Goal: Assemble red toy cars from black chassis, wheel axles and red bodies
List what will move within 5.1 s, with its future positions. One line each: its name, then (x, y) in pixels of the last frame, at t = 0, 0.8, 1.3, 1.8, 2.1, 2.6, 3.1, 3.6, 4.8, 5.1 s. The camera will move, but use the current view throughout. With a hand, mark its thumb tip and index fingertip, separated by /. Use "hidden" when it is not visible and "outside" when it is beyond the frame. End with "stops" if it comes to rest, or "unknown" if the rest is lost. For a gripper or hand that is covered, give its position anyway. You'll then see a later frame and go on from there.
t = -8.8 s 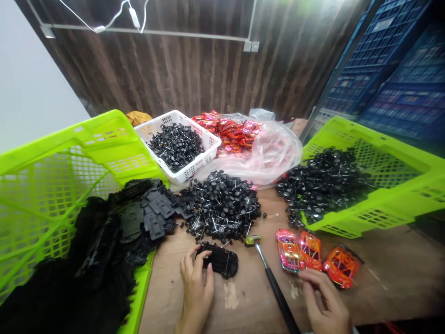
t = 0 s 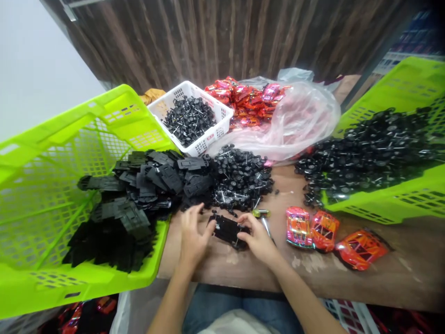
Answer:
black car chassis: (228, 230) (225, 231) (220, 230) (214, 228) (211, 227) (219, 232) (233, 236) (233, 239) (228, 250) (230, 262)
shiny red car body: hidden hidden hidden (279, 119) (270, 237) (272, 243) (245, 236) (244, 239) (229, 258) (230, 256)
left hand: (211, 219)/(205, 206) (211, 223)/(212, 219) (203, 175)/(193, 171) unknown
right hand: (239, 235)/(237, 224) (252, 139)/(250, 138) (225, 125)/(227, 121) (285, 121)/(285, 127) (270, 238)/(277, 243) (278, 251)/(271, 228) (239, 244)/(250, 222) (240, 249)/(251, 226) (235, 256)/(232, 251) (240, 258)/(237, 254)

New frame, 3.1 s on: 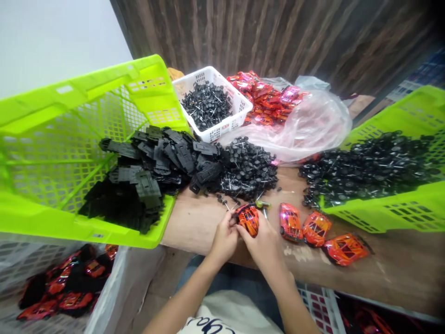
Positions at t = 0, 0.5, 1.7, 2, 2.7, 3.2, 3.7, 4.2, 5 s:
black car chassis: (236, 218) (237, 220) (231, 230) (232, 239) (231, 240) (238, 238) (238, 234) (259, 233) hidden
shiny red car body: (248, 220) (248, 221) (231, 236) (232, 235) (232, 236) (238, 249) (247, 244) (259, 238) (322, 227)
small hammer with black handle: (266, 217) (266, 217) (266, 217) (266, 217) (266, 217) (271, 238) (283, 273) (268, 235) (268, 235)
left hand: (242, 228)/(242, 211) (241, 225)/(241, 216) (230, 231)/(228, 227) (232, 241)/(226, 223) (235, 242)/(232, 236) (236, 230)/(233, 226) (234, 227)/(232, 222) (252, 242)/(263, 224) (213, 175)/(214, 162)
right hand: (241, 225)/(253, 209) (242, 229)/(254, 213) (237, 235)/(234, 231) (240, 237)/(237, 234) (242, 240)/(239, 240) (264, 234)/(270, 238) (282, 295)/(277, 306) (265, 242)/(265, 220) (308, 233)/(312, 227)

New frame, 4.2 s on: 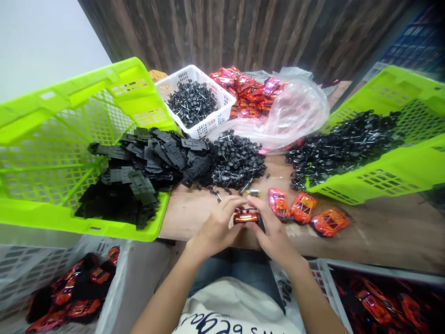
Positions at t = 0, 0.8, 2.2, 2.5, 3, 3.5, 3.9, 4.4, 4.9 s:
shiny red car body: (245, 218) (306, 204) (306, 212) stops
black car chassis: hidden hidden hidden hidden hidden (195, 180) (210, 171) (236, 201) (238, 202)
bunch of black chassis plates: (195, 159) (192, 159) (186, 160) (172, 162) (157, 158) (162, 162) (167, 161) stops
left hand: (239, 221)/(247, 204) (202, 169)/(202, 156) (205, 161)/(197, 143) (183, 154)/(176, 139) (153, 137)/(141, 124) (155, 130)/(151, 129) (212, 211)/(210, 195) (236, 206)/(236, 196) (245, 199)/(237, 197)
right hand: (252, 220)/(251, 202) (293, 211)/(296, 205) (238, 197)/(236, 185) (190, 190)/(188, 176) (170, 188)/(166, 171) (200, 181)/(195, 171) (213, 166)/(213, 162) (256, 178)/(254, 181) (285, 172)/(287, 173)

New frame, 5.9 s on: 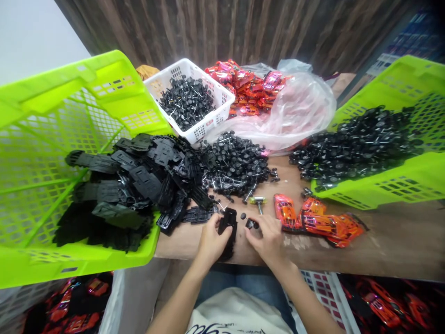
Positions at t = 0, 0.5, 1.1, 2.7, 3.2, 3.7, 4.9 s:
black car chassis: (227, 231) (238, 227) (237, 226) (216, 205) (210, 210) (203, 215) (228, 231)
metal axle with black wheels: (252, 225) (243, 222) (241, 220) (210, 197) (203, 201) (196, 205) hidden
left hand: (232, 228)/(227, 225) (241, 230)/(243, 227) (242, 233)/(240, 230) (216, 198)/(206, 195) unknown
right hand: (247, 228)/(247, 221) (244, 227)/(242, 216) (246, 225)/(241, 214) (245, 108)/(244, 110) (232, 98)/(234, 96) (249, 208)/(234, 206) (235, 245)/(241, 222)

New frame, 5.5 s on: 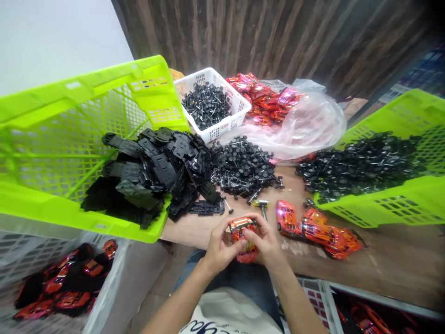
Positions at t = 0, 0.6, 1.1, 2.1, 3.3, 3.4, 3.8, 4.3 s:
shiny red car body: (321, 232) (321, 232) (321, 232) (321, 232) (321, 232) (321, 232) (329, 241) (338, 218)
small hammer with black handle: (266, 219) (266, 219) (266, 219) (275, 239) (290, 234) stops
black car chassis: (240, 228) (235, 228) (237, 240) (240, 232) (261, 236) (261, 237) (257, 228) (260, 240)
shiny red car body: (243, 238) (235, 234) (237, 233) (240, 243) (261, 230) (262, 231) (257, 222) (260, 233)
left hand: (245, 240)/(240, 223) (232, 229)/(231, 226) (232, 243)/(232, 226) (236, 226)/(233, 219) (246, 233)/(265, 221) (247, 233)/(268, 223) (258, 233)/(255, 205) (252, 239)/(258, 230)
right hand: (244, 231)/(243, 218) (240, 233)/(239, 230) (249, 227)/(243, 223) (274, 244)/(276, 244) (266, 234)/(259, 220) (269, 234)/(260, 221) (312, 239)/(325, 231) (267, 243)/(267, 228)

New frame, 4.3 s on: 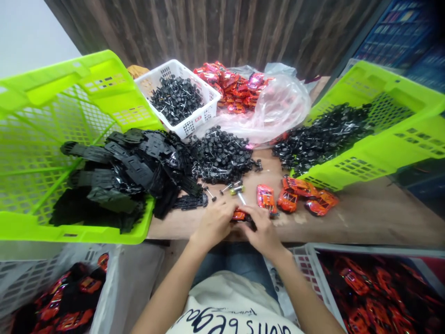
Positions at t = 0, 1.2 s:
shiny red car body: (240, 215) (302, 185)
left hand: (234, 222)/(238, 213) (191, 200)/(186, 190)
right hand: (245, 223)/(244, 209) (302, 191)/(309, 185)

